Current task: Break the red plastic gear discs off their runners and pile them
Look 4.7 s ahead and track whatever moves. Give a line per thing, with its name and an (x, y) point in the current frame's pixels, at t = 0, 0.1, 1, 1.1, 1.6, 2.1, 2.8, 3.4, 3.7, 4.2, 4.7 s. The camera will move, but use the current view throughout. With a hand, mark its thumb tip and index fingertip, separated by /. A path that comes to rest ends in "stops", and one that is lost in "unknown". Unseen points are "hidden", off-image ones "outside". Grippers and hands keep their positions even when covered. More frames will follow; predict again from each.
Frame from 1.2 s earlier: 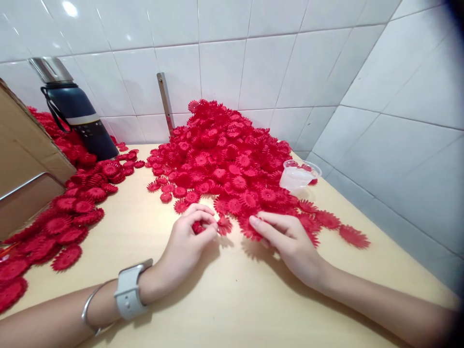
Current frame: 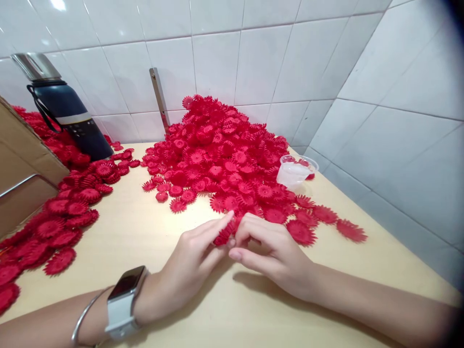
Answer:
left hand: (234, 243)/(244, 235) (234, 243)/(241, 239) (231, 231)/(228, 209) (231, 234)/(227, 210) (231, 237)/(228, 216) (231, 234)/(226, 216) (228, 231)/(222, 218) (235, 241)/(229, 221) (231, 238)/(227, 220) (224, 231)/(221, 217) (220, 229)/(216, 217)
right hand: (229, 250)/(240, 258) (229, 244)/(240, 255) (236, 230)/(239, 236) (236, 230)/(239, 237) (232, 232)/(235, 240) (231, 234)/(233, 239) (235, 229)/(228, 236) (232, 234)/(231, 242) (233, 234)/(231, 244) (237, 224)/(238, 235) (244, 212)/(248, 224)

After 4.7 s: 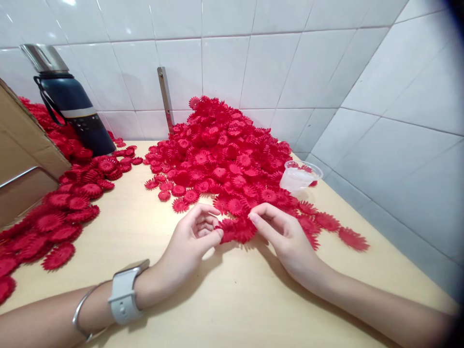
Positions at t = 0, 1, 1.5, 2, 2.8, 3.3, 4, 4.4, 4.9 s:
left hand: (224, 231)/(220, 218) (234, 237)/(234, 226) (232, 234)/(232, 226) (233, 237)/(229, 222) (232, 231)/(225, 216) (232, 229)/(222, 215) (232, 231)/(225, 219) (233, 236)/(227, 221) (231, 235)/(225, 219)
right hand: (249, 215)/(252, 226) (235, 236)/(237, 243) (237, 233)/(235, 243) (233, 239)/(236, 244) (233, 237)/(238, 241) (238, 232)/(236, 241) (236, 234)/(236, 241) stops

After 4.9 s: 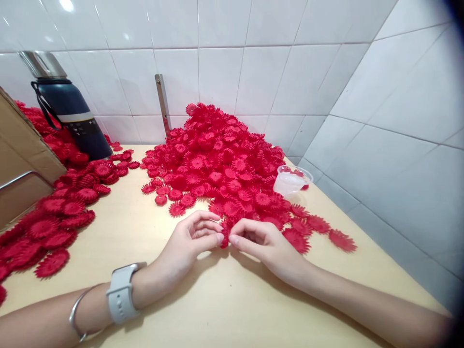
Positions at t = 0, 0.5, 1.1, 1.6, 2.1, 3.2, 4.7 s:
red gear disc: hidden hidden (237, 233) (242, 227) (245, 224) hidden hidden
left hand: (226, 238)/(220, 223) (229, 248)/(224, 234) (217, 237)/(211, 225) (219, 233)/(212, 224) (222, 231)/(216, 225) (228, 238)/(218, 218) (230, 241)/(220, 224)
right hand: (229, 237)/(231, 246) (230, 246)/(231, 251) (241, 231)/(247, 235) (249, 223)/(253, 228) (251, 220)/(256, 226) (231, 241)/(229, 246) (231, 241)/(227, 244)

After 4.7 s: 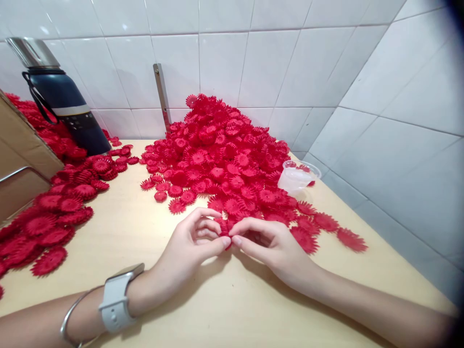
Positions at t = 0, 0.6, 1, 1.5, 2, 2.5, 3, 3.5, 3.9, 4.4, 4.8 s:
red gear disc: hidden hidden hidden hidden hidden (245, 225) (248, 221) (256, 207) hidden hidden hidden
left hand: (233, 241)/(222, 222) (232, 245)/(225, 227) (231, 242)/(222, 225) (233, 244)/(224, 225) (231, 239)/(231, 227) (225, 230)/(222, 219) (224, 230)/(219, 221) (221, 229)/(216, 223) (226, 232)/(216, 219) (230, 240)/(221, 224) (224, 241)/(217, 224)
right hand: (234, 241)/(229, 244) (232, 244)/(234, 249) (235, 242)/(235, 246) (232, 247)/(236, 249) (233, 239)/(235, 245) (250, 214)/(253, 222) (256, 210)/(258, 218) (262, 204)/(265, 212) (242, 229)/(243, 230) (232, 243)/(231, 246) (246, 231)/(247, 237)

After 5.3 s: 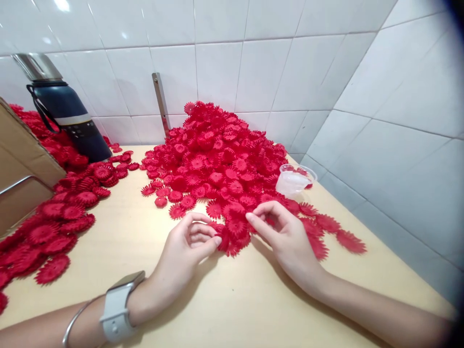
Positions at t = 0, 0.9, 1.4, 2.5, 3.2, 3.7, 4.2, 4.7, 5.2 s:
stack of red gear discs: (223, 237) (230, 241) (228, 244) (227, 244) (225, 237) (227, 237) (229, 246) (226, 240) (229, 246)
left hand: (224, 239)/(212, 227) (233, 253)/(224, 235) (230, 248)/(221, 232) (228, 248)/(218, 230) (221, 238)/(211, 226) (224, 241)/(211, 232) (226, 245)/(215, 239) (224, 241)/(213, 234) (231, 244)/(225, 242)
right hand: (251, 215)/(255, 219) (231, 247)/(236, 253) (235, 247)/(233, 253) (232, 247)/(231, 254) (251, 219)/(255, 226) (240, 236)/(247, 235) (238, 243)/(242, 251) (253, 216)/(259, 223) (229, 246)/(237, 252)

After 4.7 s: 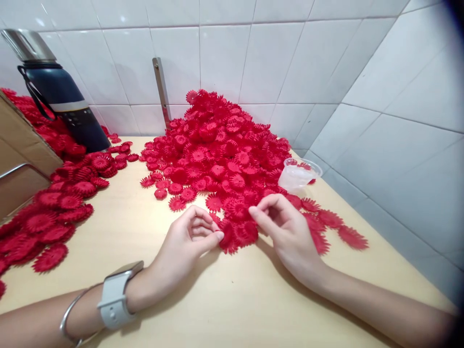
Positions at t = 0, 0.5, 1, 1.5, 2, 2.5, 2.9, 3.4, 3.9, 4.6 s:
red gear disc: hidden hidden hidden hidden hidden (240, 229) (246, 214) (240, 214) hidden hidden
left hand: (224, 233)/(213, 226) (232, 237)/(225, 234) (229, 235)/(221, 232) (233, 240)/(230, 235) (234, 242)/(231, 234) (223, 236)/(220, 224) (222, 228)/(211, 220) (226, 230)/(217, 222) (229, 238)/(227, 231) (230, 239)/(228, 231)
right hand: (254, 209)/(260, 216) (229, 239)/(237, 245) (233, 234)/(232, 241) (234, 235)/(238, 243) (237, 244)/(238, 252) (248, 228)/(251, 232) (251, 213)/(255, 221) (250, 216)/(250, 218) (235, 243)/(237, 251) (236, 237)/(238, 249)

